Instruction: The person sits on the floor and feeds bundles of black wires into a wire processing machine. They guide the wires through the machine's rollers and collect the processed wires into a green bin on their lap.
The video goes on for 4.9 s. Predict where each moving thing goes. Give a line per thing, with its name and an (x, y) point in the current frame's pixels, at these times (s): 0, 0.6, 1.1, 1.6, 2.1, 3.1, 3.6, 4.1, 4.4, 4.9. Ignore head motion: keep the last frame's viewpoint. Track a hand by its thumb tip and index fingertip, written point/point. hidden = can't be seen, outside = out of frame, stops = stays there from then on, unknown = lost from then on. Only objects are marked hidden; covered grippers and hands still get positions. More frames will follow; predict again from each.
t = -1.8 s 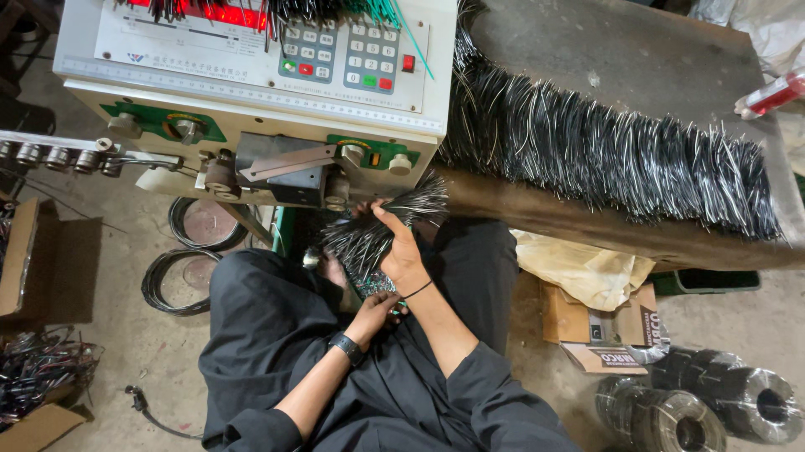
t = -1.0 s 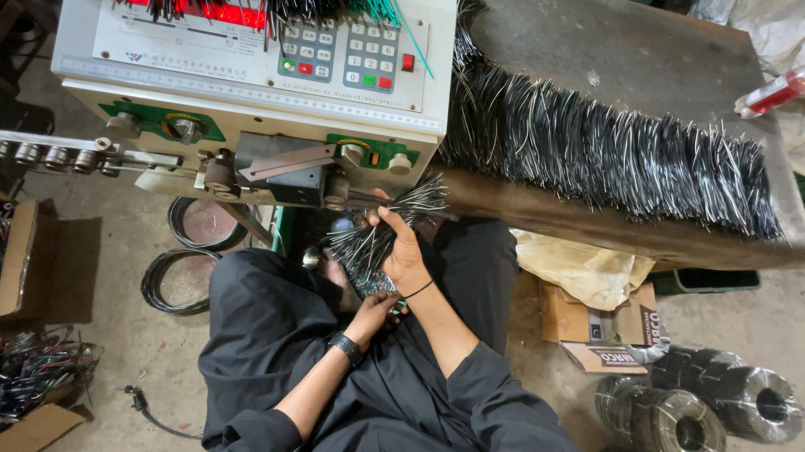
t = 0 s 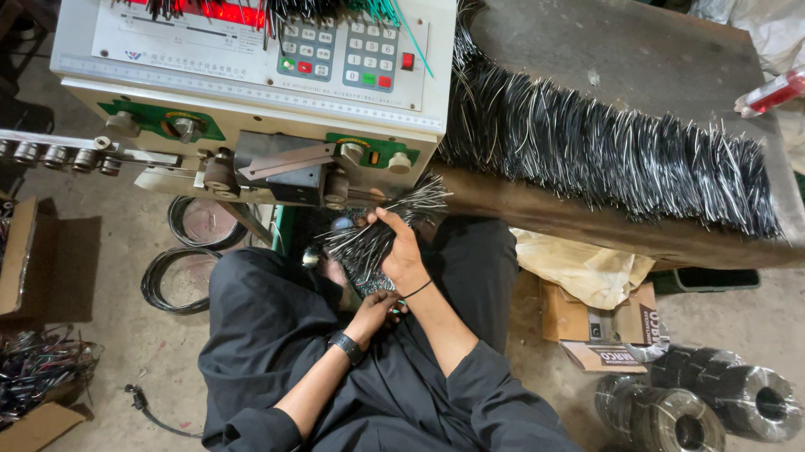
thick bundle of cut black wires: (386, 229) (387, 228) (388, 229) (388, 229) (389, 228) (391, 230) (393, 229) (398, 235) (418, 256) (364, 315)
left hand: (396, 293)/(405, 297) (398, 295)/(406, 298) (398, 295)/(406, 299) (398, 293)/(406, 297) (399, 291)/(407, 298) (400, 293)/(408, 297) (400, 293)/(408, 299) (403, 291)/(411, 299) (358, 287)/(372, 276) (370, 300)/(368, 294)
right hand: (381, 212)/(373, 195) (382, 212)/(377, 198) (384, 212)/(375, 193) (382, 210)/(376, 210) (383, 210)/(379, 205) (383, 212)/(377, 200) (385, 211)/(386, 204) (392, 221)/(389, 214) (392, 305)/(387, 298) (381, 384)/(372, 371)

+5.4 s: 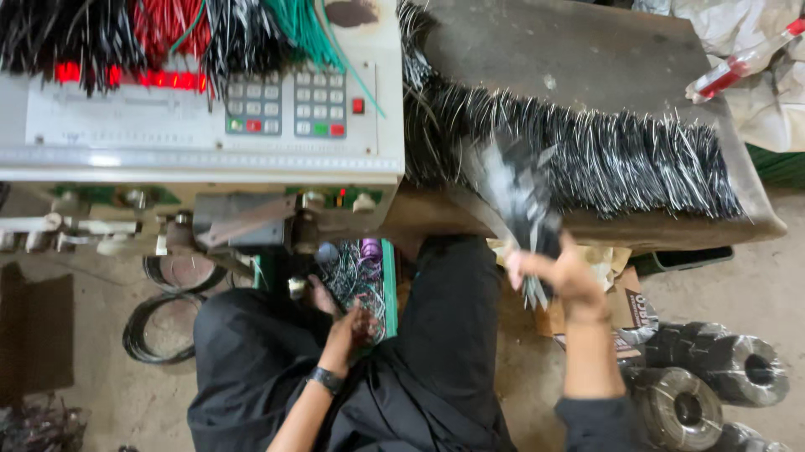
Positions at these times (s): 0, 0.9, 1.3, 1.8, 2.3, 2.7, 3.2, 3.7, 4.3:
thick bundle of cut black wires: (525, 216) (428, 29) (435, 65) stops
left hand: (356, 301)/(370, 312) (385, 245)/(391, 264) (385, 265)/(392, 275) (376, 300)/(393, 303) (392, 304)/(404, 310) (393, 303)/(405, 313) (383, 306)/(394, 315) (382, 306)/(393, 315) (390, 308)/(402, 318)
right hand: (514, 262)/(514, 237) (419, 29)/(437, 17) (429, 148)/(431, 141) (367, 299)/(367, 274) (359, 287)/(358, 266) (268, 269)/(266, 260) (220, 201)/(229, 160) (219, 202)/(227, 159) (232, 209)/(242, 166)

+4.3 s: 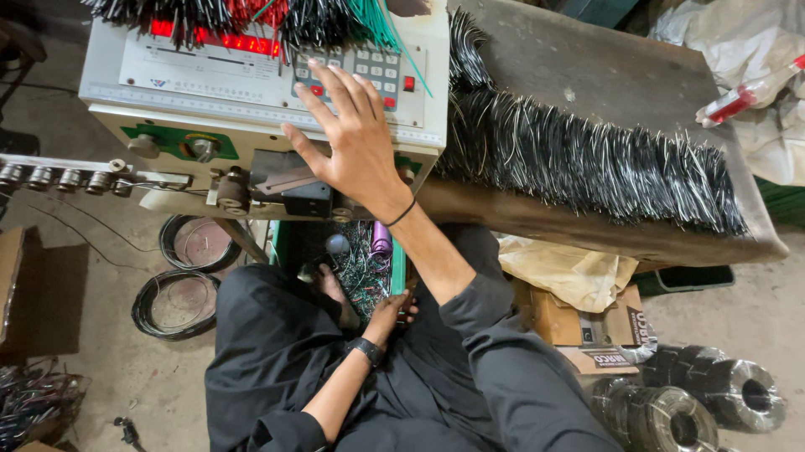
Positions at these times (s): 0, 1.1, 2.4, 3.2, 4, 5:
right hand: (284, 129)/(301, 85) (386, 211)/(377, 199) stops

